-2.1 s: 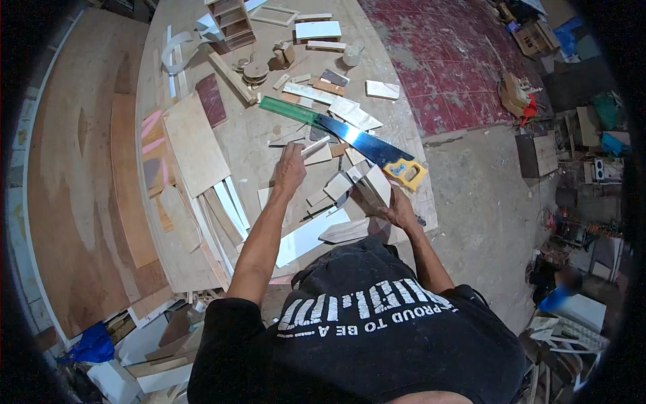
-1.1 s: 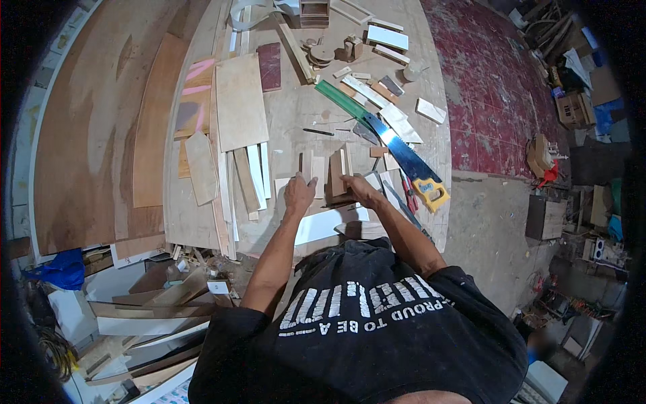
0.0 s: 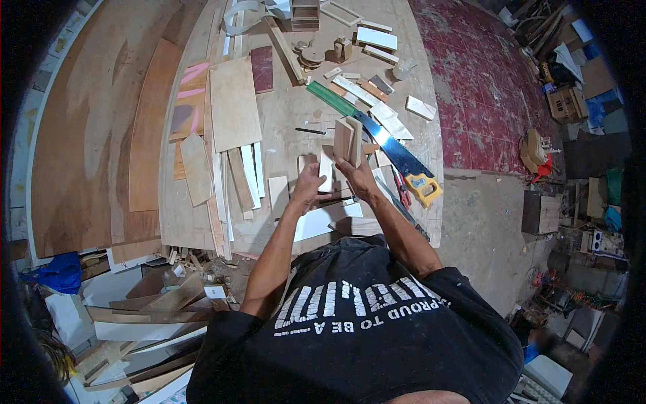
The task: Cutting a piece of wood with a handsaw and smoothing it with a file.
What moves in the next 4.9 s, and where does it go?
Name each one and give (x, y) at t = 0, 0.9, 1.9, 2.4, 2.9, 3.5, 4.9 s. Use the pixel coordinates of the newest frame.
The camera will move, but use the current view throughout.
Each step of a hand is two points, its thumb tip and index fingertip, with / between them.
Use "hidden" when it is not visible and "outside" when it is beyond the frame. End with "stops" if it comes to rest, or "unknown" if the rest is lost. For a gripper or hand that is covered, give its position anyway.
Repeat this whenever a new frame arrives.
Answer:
small pale wood block: (306, 163) (306, 163) (306, 163) (306, 163) (306, 163) (306, 163) (312, 148)
short plywood plank: (342, 141) (333, 165) (341, 189) (344, 194) (347, 194) (346, 165) (336, 145)
short pale plywood plank: (354, 139) (346, 153) (347, 161) (345, 166) (346, 165) (354, 147) (346, 144)
narrow pale plywood plank: (326, 169) (324, 171) (309, 189) (330, 185) (333, 196) (324, 178) (310, 177)
left hand: (325, 175)/(322, 167) (323, 166)/(319, 159) (315, 174)/(319, 179) (316, 183)/(321, 180) (321, 189)/(329, 166) (316, 191)/(312, 180) (316, 157)/(310, 154)
right hand: (339, 160)/(344, 145) (346, 177)/(347, 159) (353, 186)/(354, 182) (351, 188)/(350, 185) (348, 187)/(346, 184) (349, 167)/(352, 163) (352, 158)/(352, 143)

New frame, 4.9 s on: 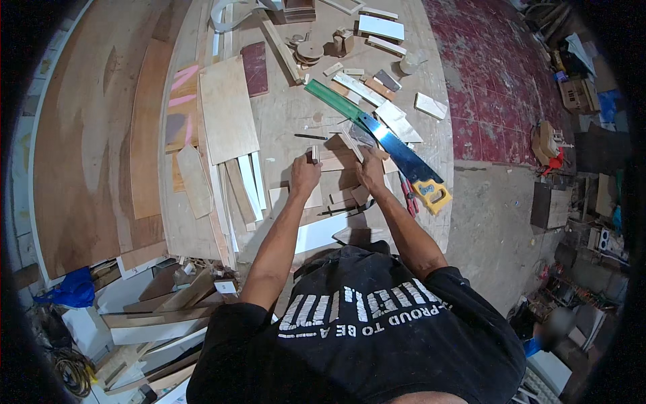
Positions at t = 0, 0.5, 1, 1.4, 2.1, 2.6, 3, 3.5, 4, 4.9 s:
short pale plywood plank: (351, 146) (343, 149) (345, 150) (347, 149) (344, 151) (390, 169) stops
small pale wood block: (361, 194) (361, 194) (361, 194) (361, 194) (361, 194) (361, 194) (369, 195) (373, 189) (398, 177) (331, 177)
left hand: (320, 163)/(313, 160) (320, 162)/(312, 155) (319, 163)/(315, 152) (317, 153)/(319, 142) (321, 151)/(321, 143) (322, 152)/(319, 145) (322, 153)/(318, 147) stops
right hand: (358, 163)/(358, 146) (357, 168)/(354, 145) (358, 167)/(354, 146) (358, 167)/(354, 147) (359, 161)/(358, 143) (389, 185)/(396, 173) (376, 199)/(374, 187) (374, 193)/(378, 184) (388, 176)/(388, 171) (338, 183)/(328, 173)

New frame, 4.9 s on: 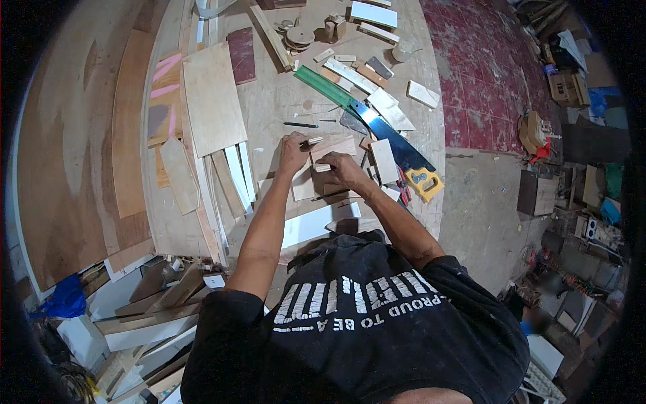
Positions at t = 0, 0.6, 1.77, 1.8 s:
left hand: (310, 146)/(312, 139) (309, 146)/(311, 140) (316, 174)/(312, 141) (316, 174)/(313, 140)

